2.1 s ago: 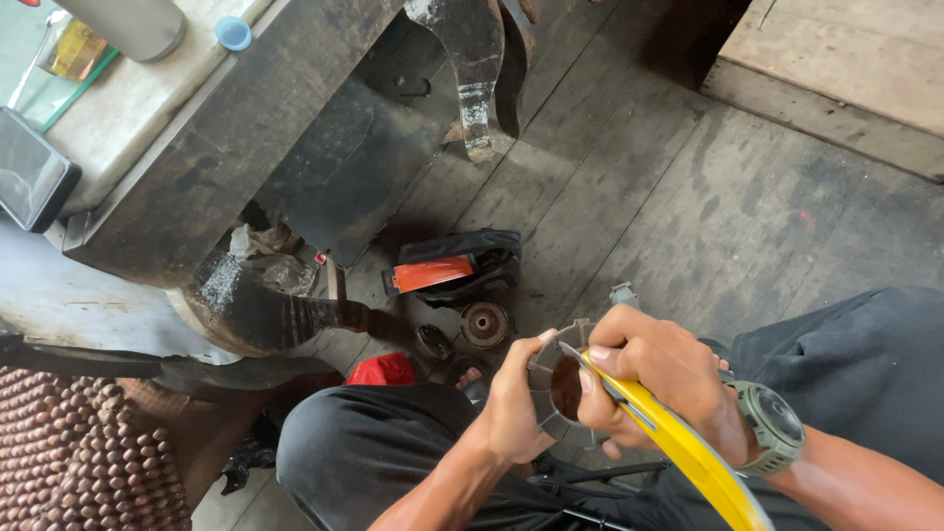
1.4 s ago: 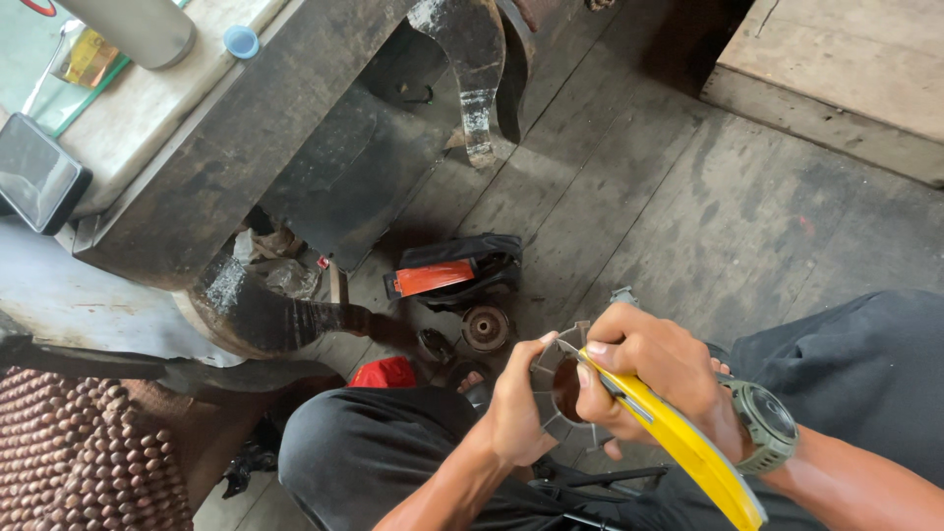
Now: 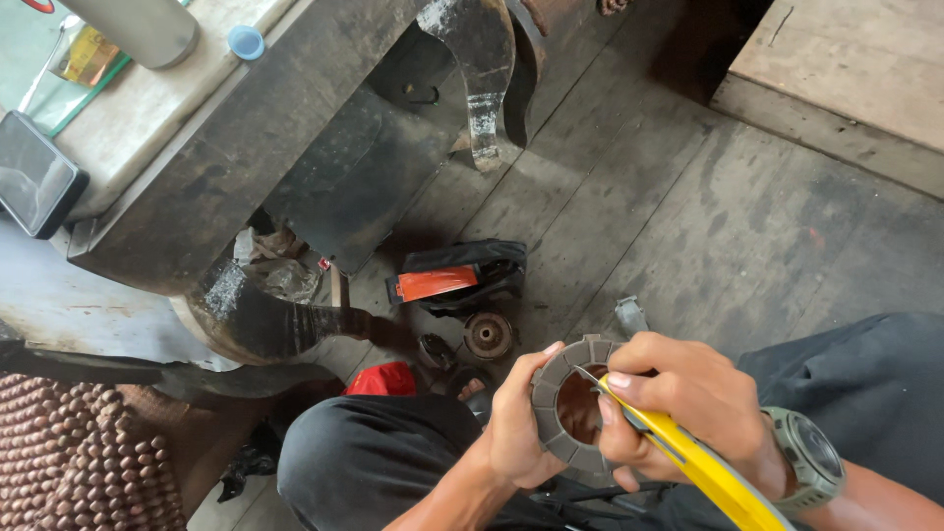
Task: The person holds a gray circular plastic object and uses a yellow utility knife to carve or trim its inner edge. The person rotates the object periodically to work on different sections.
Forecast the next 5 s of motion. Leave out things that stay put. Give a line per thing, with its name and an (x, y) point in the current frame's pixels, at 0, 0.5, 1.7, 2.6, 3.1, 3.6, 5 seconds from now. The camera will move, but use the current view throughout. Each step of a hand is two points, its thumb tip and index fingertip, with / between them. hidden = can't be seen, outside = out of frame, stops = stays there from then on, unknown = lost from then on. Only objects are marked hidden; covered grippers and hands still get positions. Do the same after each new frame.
yellow utility knife: (693, 462) (692, 468) (701, 480) (704, 469) stops
left hand: (560, 341)/(625, 370) (562, 343)/(615, 383) (569, 347)/(625, 389) (568, 343)/(633, 386) (569, 346)/(634, 390) (568, 347)/(632, 379) (570, 350)/(639, 398)

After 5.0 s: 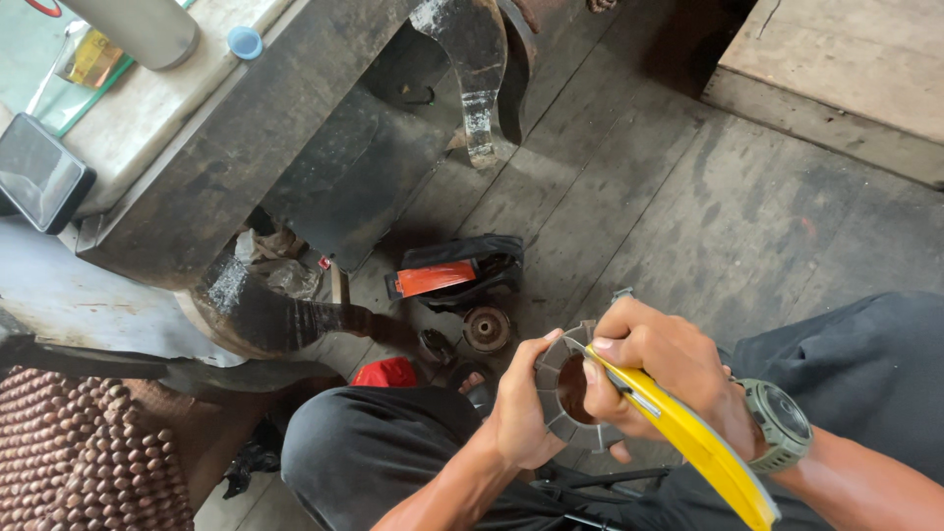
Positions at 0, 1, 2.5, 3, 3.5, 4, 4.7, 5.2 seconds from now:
yellow utility knife: (681, 429) (689, 439) (684, 437) (683, 439) (678, 433) (681, 444) (670, 448) (670, 444)
left hand: (561, 331)/(628, 375) (564, 336)/(579, 384) (557, 322)/(613, 350) (560, 326)/(619, 359) (560, 330)/(630, 369) (564, 335)/(627, 364) (568, 335)/(627, 376) (567, 336)/(631, 374)
right hand: (592, 365)/(605, 353) (594, 370)/(608, 362) (592, 362)/(610, 358) (592, 366)/(606, 360) (595, 360)/(596, 351) (594, 373)/(606, 361) (597, 372)/(615, 376) (597, 368)/(614, 376)

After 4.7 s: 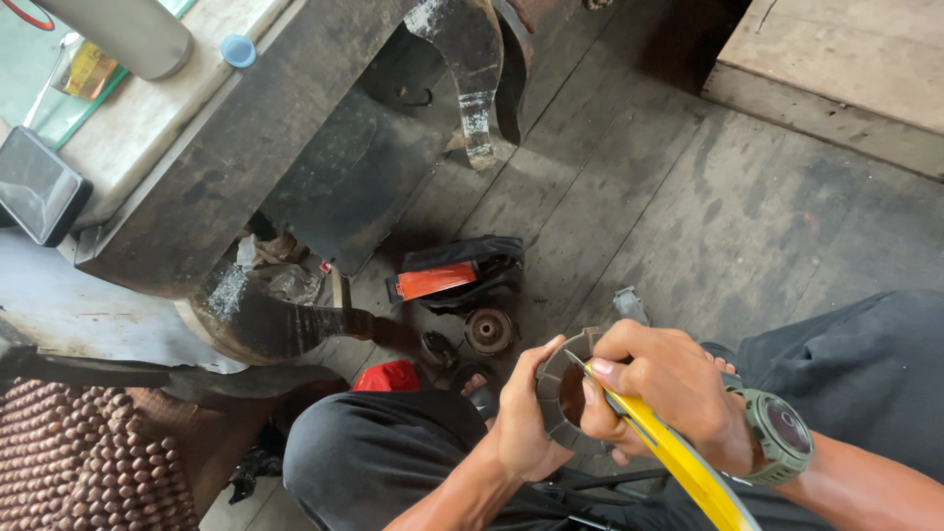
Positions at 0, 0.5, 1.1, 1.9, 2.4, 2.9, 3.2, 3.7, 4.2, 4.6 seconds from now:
gray segmented ring: (581, 391) (582, 390) (580, 388) (589, 391) (587, 374) (579, 362) (576, 364) (577, 372) stops
yellow utility knife: (671, 450) (671, 446) (671, 440) (740, 416) (723, 396) (711, 391) (712, 373) (712, 350) (714, 360) (720, 371)
left hand: (566, 338)/(625, 379) (565, 338)/(630, 376) (564, 334)/(618, 374) (550, 322)/(622, 357) (542, 316)/(633, 310) (531, 308)/(622, 340) (530, 307)/(637, 332) (539, 311)/(644, 329) (536, 312)/(645, 337) (539, 315)/(644, 338)
right hand: (596, 374)/(615, 378) (597, 370)/(613, 378) (591, 377)/(590, 359) (646, 368)/(659, 350) (630, 353)/(647, 331) (604, 341)/(622, 331) (602, 336)/(630, 326) (607, 317)/(631, 311) (607, 320)/(634, 313) (605, 336)/(631, 332)

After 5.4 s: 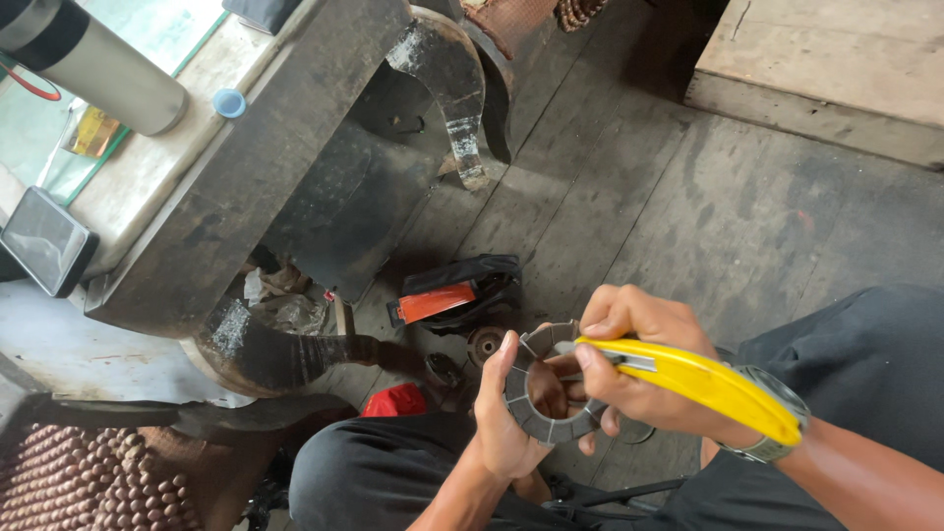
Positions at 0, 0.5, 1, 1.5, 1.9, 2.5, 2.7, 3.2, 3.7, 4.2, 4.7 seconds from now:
yellow utility knife: (689, 376) (692, 376) (693, 392) (731, 346) (730, 334) (695, 370) (670, 407) (642, 431) (635, 434) (627, 443) (618, 445)
left hand: (513, 332)/(626, 360) (518, 336)/(629, 360) (519, 337)/(624, 355) (519, 334)/(627, 358) (515, 322)/(624, 339) (501, 343)/(580, 323) (505, 348)/(581, 328) (517, 349)/(600, 334) (520, 349)/(603, 331) (519, 351)/(604, 346) (523, 348)/(604, 339)
right hand: (578, 353)/(602, 345) (583, 346)/(610, 341) (586, 353)/(608, 353) (631, 297)/(654, 294) (627, 286)/(654, 276) (605, 352)/(622, 334) (586, 371)/(600, 356) (577, 385)/(586, 373) (577, 389)/(584, 378) (573, 397)/(579, 383) (567, 396)/(572, 379)

